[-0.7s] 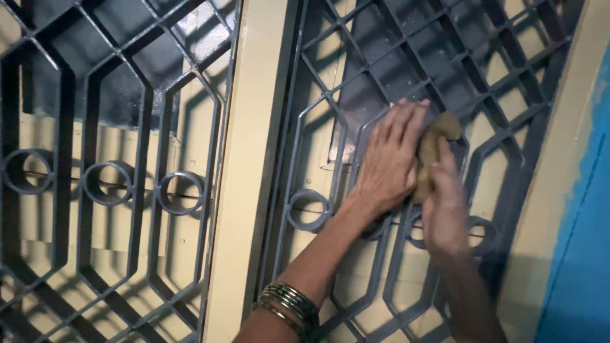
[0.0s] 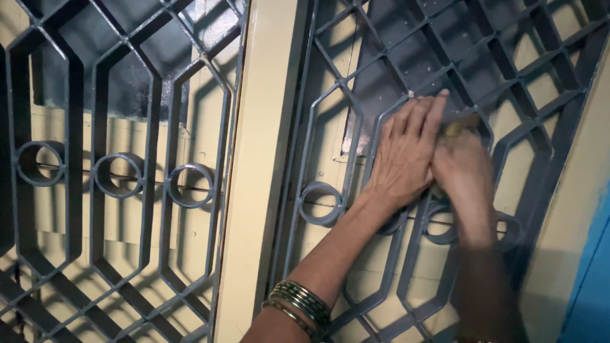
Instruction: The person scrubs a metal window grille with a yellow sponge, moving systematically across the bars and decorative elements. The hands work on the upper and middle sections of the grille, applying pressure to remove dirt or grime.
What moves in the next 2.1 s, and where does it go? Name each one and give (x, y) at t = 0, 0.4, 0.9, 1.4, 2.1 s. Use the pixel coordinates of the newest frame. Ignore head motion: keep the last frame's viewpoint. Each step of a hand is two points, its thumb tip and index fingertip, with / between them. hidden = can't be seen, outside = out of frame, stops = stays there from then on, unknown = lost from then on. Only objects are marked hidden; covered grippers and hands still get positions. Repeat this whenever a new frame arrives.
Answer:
yellow sponge: (457, 133) (463, 130) (468, 156) (431, 83) hidden
left hand: (438, 149)/(441, 91) (435, 164)/(453, 124) (434, 168)/(459, 117) (414, 89)/(408, 23) (400, 95)/(407, 27)
right hand: (439, 135)/(442, 139) (433, 146)/(446, 146) (469, 178)/(475, 167) (438, 107)/(436, 87) (443, 17)/(435, 2)

